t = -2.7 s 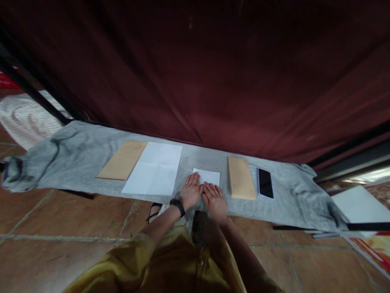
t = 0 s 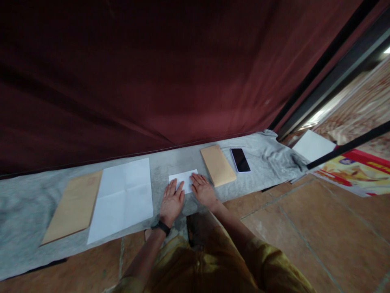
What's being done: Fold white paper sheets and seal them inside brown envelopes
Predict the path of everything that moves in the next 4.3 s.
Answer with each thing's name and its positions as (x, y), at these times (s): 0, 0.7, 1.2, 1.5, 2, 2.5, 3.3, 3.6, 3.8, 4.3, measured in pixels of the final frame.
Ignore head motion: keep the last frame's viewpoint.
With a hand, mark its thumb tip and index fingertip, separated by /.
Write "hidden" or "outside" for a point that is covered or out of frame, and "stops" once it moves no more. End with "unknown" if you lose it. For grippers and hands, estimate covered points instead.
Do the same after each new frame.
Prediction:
left hand: (183, 192)/(183, 183) (183, 193)/(184, 183) (183, 193)/(184, 183) (183, 193)/(184, 183) (182, 194)/(183, 184) (189, 206)/(183, 193) (182, 206)/(177, 194) (183, 198)/(182, 187) (184, 193)/(182, 183) (184, 190)/(185, 180)
right hand: (192, 187)/(190, 178) (197, 187)/(195, 178) (197, 186)/(195, 178) (192, 188)/(189, 179) (189, 198)/(183, 193) (190, 197)/(184, 192) (190, 197)/(184, 191) stops

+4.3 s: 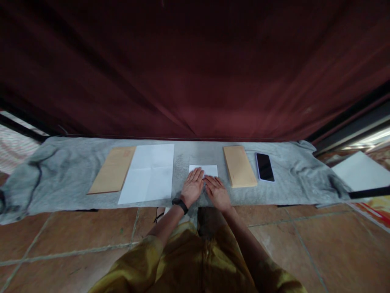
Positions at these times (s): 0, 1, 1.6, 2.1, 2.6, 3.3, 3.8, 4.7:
left hand: (202, 182)/(204, 173) (202, 181)/(203, 171) (209, 180)/(210, 170) (200, 178)/(197, 167) (198, 183)/(196, 171) (199, 196)/(195, 182) (209, 192)/(209, 180) (204, 181)/(201, 170)
right hand: (207, 187)/(202, 180) (210, 176)/(209, 168) stops

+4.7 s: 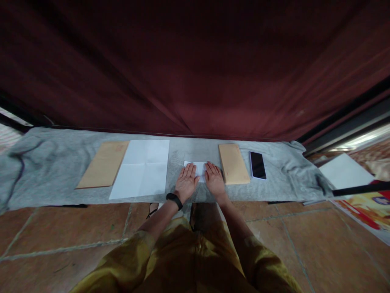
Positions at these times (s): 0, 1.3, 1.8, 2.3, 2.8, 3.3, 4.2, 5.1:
left hand: (198, 177)/(195, 167) (195, 177)/(192, 166) (191, 177)/(188, 166) (191, 176)/(188, 166) (192, 177)/(192, 167) (193, 178)/(192, 167) (193, 178)/(192, 167) (189, 182)/(188, 172)
right hand: (206, 173)/(205, 165) (201, 180)/(200, 171) (202, 180)/(204, 171) (201, 178)/(200, 169) (196, 174)/(194, 167) (199, 173)/(199, 165) (201, 181)/(200, 171) (198, 185)/(195, 177)

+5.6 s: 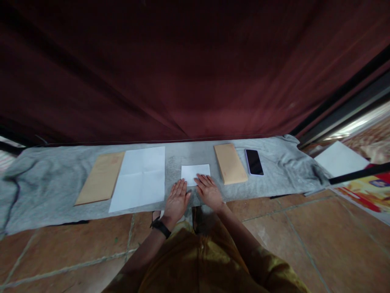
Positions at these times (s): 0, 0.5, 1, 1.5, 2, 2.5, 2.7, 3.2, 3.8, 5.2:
folded white paper sheet: (196, 175) (196, 174) (197, 175) (197, 175) (196, 176) (196, 177) (196, 176) (200, 170) (200, 173) (194, 188)
left hand: (189, 194)/(187, 183) (193, 182)/(195, 173) (194, 176)/(196, 168) (193, 180)/(191, 171) (196, 185)/(194, 176) (196, 187)/(195, 178) (193, 187)/(195, 176) (188, 174)/(189, 177) (190, 180)/(189, 182) (190, 182)/(189, 187)
right hand: (197, 188)/(194, 180) (198, 188)/(194, 181) (201, 193)/(196, 185) (207, 190)/(205, 180) (208, 177)/(208, 169) (208, 177)/(206, 174) (207, 177)/(205, 175) (214, 173)/(216, 167) (204, 181)/(203, 182) (200, 183)/(196, 179)

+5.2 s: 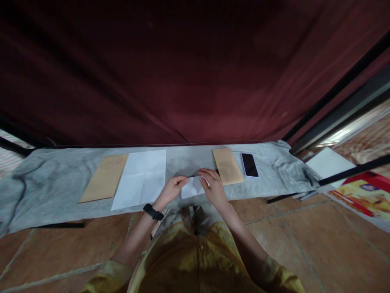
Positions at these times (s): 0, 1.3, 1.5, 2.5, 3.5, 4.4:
folded white paper sheet: (193, 186) (197, 186) (198, 186) (197, 182) (199, 180) (197, 178)
left hand: (190, 180)/(189, 185) (185, 178)/(183, 182) (183, 180)/(182, 183) (185, 190)/(183, 191) (178, 180)/(179, 180) (186, 186)/(186, 178)
right hand: (199, 180)/(195, 177) (208, 185)/(207, 187) (210, 183)/(209, 186) (208, 187)/(207, 187) (211, 180)/(210, 185) (206, 179)/(206, 169)

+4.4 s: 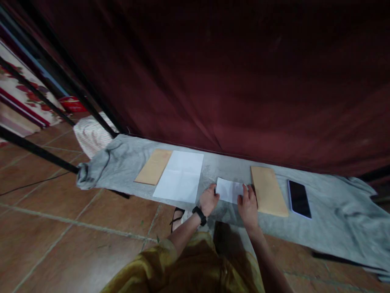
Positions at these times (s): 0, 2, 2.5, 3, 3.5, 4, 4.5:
brown envelope: (154, 167) (123, 164) (174, 179) (185, 181) (187, 182) (191, 181) (191, 182)
left hand: (218, 196)/(218, 188) (115, 175)/(113, 177) (187, 189)/(179, 192) (199, 190)/(193, 189) (198, 193)/(193, 193) (203, 203)/(202, 201) (203, 202)/(209, 178)
right hand: (241, 197)/(243, 185) (232, 202)/(234, 192) (233, 200)/(233, 192) (232, 198)/(231, 189) (216, 198)/(213, 189) (218, 201)/(215, 189) (212, 202)/(210, 192)

